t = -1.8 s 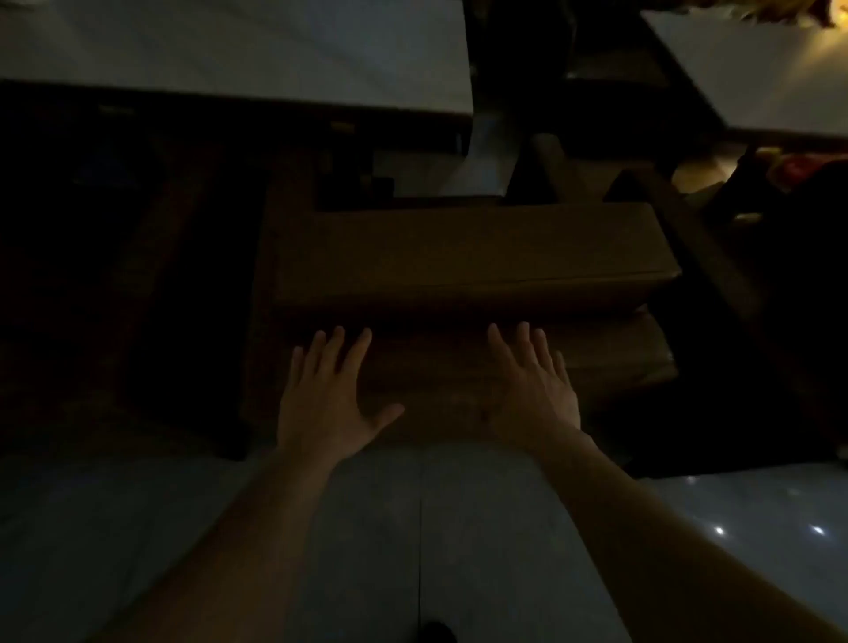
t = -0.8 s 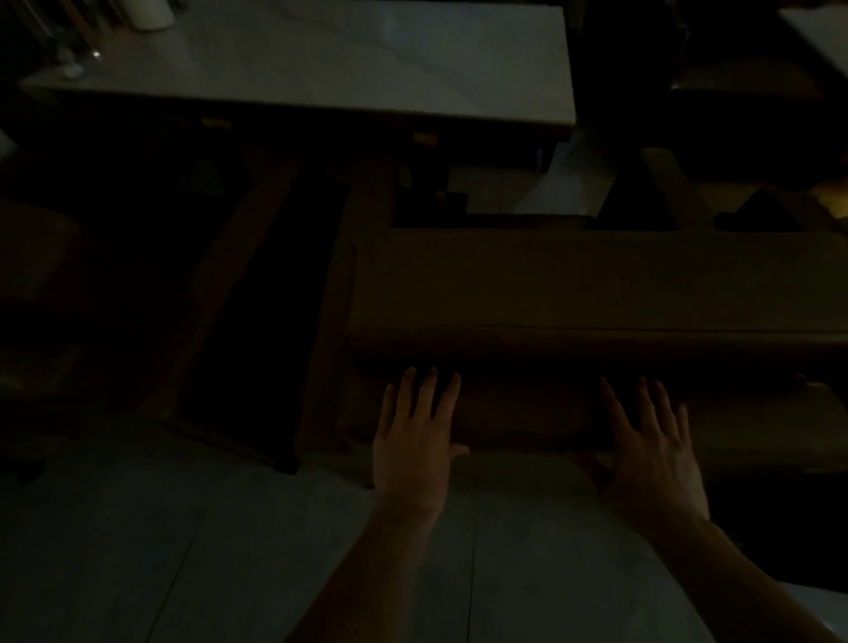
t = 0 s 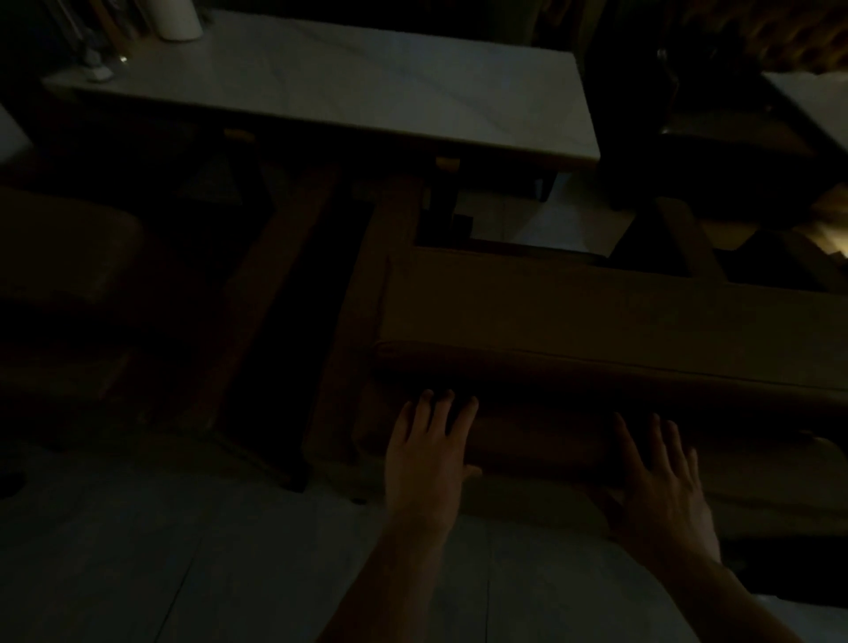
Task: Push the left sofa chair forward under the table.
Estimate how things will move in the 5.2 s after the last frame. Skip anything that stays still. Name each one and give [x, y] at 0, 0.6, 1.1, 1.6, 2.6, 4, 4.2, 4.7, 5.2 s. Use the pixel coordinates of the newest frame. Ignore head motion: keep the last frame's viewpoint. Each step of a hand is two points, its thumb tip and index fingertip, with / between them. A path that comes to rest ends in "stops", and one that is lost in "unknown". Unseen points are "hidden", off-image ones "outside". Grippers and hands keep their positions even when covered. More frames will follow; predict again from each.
brown leather sofa chair: [616, 338] [622, 352] [603, 353] [772, 362] stops
brown leather sofa chair: [798, 262] [798, 262] [798, 262] [798, 262] [798, 262] [798, 262] outside outside outside
left hand: [482, 476]/[468, 402] [483, 516]/[463, 440] [480, 503]/[466, 427] [499, 484]/[466, 397] unknown
right hand: [584, 476]/[620, 417] [593, 498]/[626, 433] [590, 501]/[627, 428] [592, 513]/[614, 420] unknown

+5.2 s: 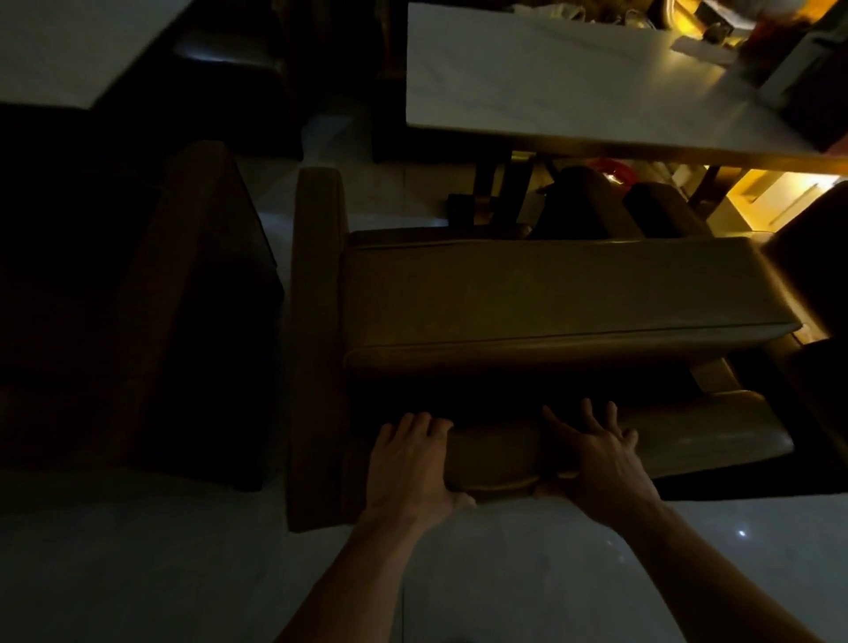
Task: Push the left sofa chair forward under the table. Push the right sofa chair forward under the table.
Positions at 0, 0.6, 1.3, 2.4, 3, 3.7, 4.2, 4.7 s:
brown leather sofa chair: [556, 305] [522, 288] [519, 322] stops
brown leather sofa chair: [819, 345] [819, 345] [819, 345] [819, 345] [819, 345] outside outside outside
left hand: [476, 490]/[451, 413] [402, 480]/[382, 397] [403, 523]/[363, 399] outside outside outside outside outside
right hand: [535, 484]/[546, 396] [462, 473]/[483, 388] [484, 513]/[515, 401] outside outside outside outside outside

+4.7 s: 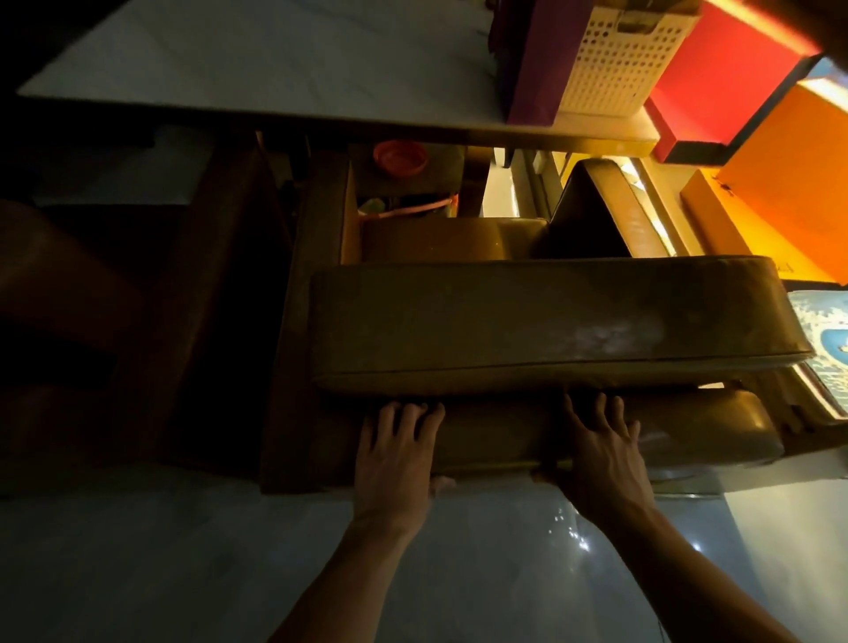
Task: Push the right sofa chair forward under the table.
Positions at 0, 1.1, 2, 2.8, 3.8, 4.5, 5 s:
brown leather sofa chair: [550, 325] [490, 322] [480, 339] [483, 307] [482, 312] [494, 315] [494, 315]
left hand: [459, 480]/[440, 405] [384, 462]/[358, 394] [386, 468]/[361, 405] [406, 437]/[378, 373] [402, 438]/[382, 382] [414, 452]/[378, 379] [230, 496]/[202, 393]
right hand: [529, 471]/[567, 389] [528, 466]/[565, 384] [537, 469]/[567, 392] [545, 441]/[579, 371] [535, 442]/[558, 382] [508, 460]/[535, 384] [326, 486]/[371, 389]

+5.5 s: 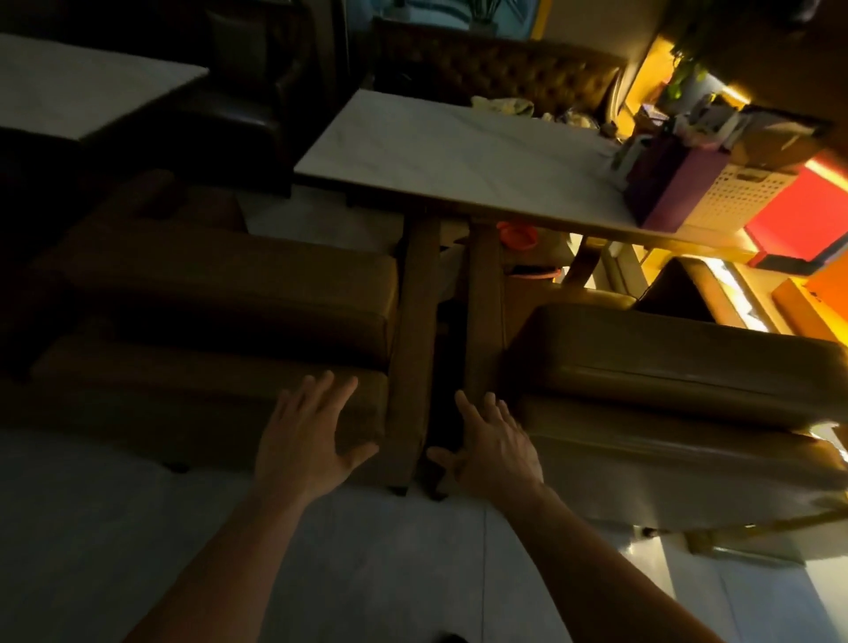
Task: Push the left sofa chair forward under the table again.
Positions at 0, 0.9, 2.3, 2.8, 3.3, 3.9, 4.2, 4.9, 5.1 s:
brown leather sofa chair: [232, 294] [232, 294] [234, 286] [233, 284] [233, 282] [239, 271] [242, 273] [245, 272] [248, 277]
left hand: [380, 441]/[354, 370] [173, 388]/[169, 339] [169, 387]/[175, 347] [160, 388]/[166, 347] [157, 386]/[165, 344] [162, 374]/[169, 335] [159, 372]/[167, 335] [161, 374]/[170, 331] [153, 375]/[164, 333]
right hand: [431, 447]/[461, 385] [275, 395]/[316, 348] [276, 396]/[312, 355] [266, 400]/[303, 359] [270, 400]/[304, 356] [265, 388]/[302, 346] [266, 388]/[301, 347] [258, 391]/[294, 344] [263, 393]/[292, 345]

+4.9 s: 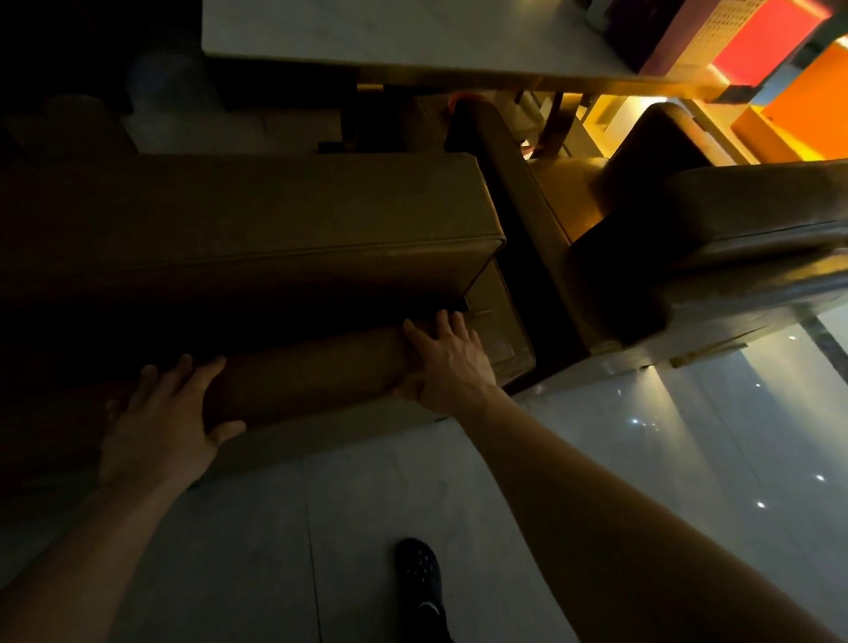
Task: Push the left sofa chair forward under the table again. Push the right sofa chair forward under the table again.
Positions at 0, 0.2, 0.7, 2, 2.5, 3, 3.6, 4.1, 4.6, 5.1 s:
brown leather sofa chair: [238, 232] [247, 238] [240, 242] [238, 237] [260, 231] [311, 253] stops
left hand: [241, 417]/[215, 353] [233, 424]/[208, 360] [228, 416]/[211, 356] [204, 411]/[188, 351] [204, 407]/[179, 344] [9, 496]/outside outside outside outside outside
right hand: [398, 387]/[410, 312] [401, 386]/[408, 314] [396, 380]/[404, 312] [376, 379]/[390, 315] [374, 381]/[390, 312] [226, 454]/[230, 353] outside outside outside outside

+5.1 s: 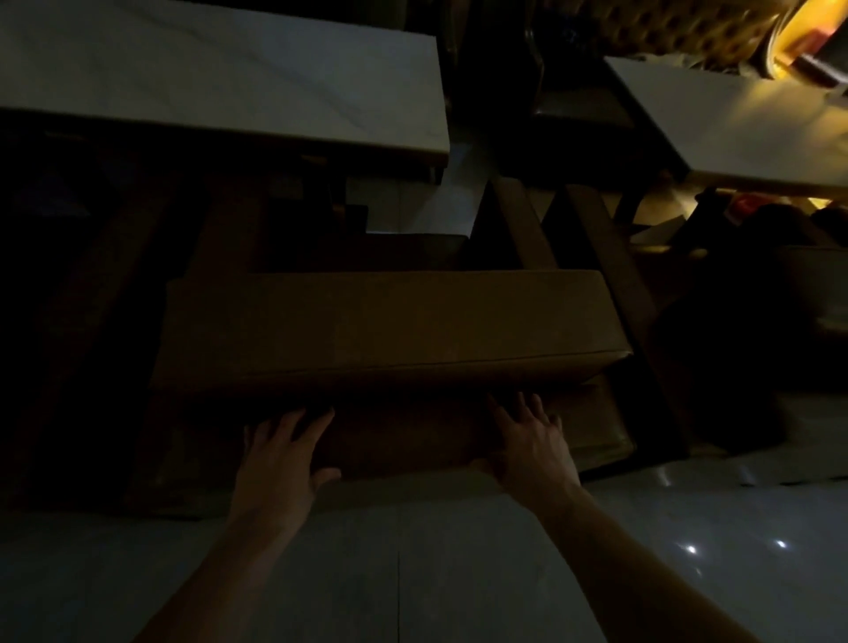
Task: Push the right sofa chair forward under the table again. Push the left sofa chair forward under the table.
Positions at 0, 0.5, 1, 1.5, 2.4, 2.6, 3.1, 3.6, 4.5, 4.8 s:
brown leather sofa chair: [391, 338] [396, 335] [377, 344] [373, 335] [352, 318] [362, 314] [369, 318] [390, 328] stops
left hand: [339, 471]/[327, 411] [339, 462]/[329, 404] [291, 487]/[285, 426] [289, 473]/[285, 412] [301, 448]/[292, 393] [314, 444]/[303, 390] [316, 445]/[303, 387] [255, 462]/[234, 382] outside outside
right hand: [469, 457]/[489, 386] [467, 454]/[489, 392] [428, 482]/[460, 419] [426, 465]/[455, 399] [433, 447]/[456, 383] [445, 440]/[466, 377] [444, 442]/[470, 379] [361, 456]/[392, 387] outside outside

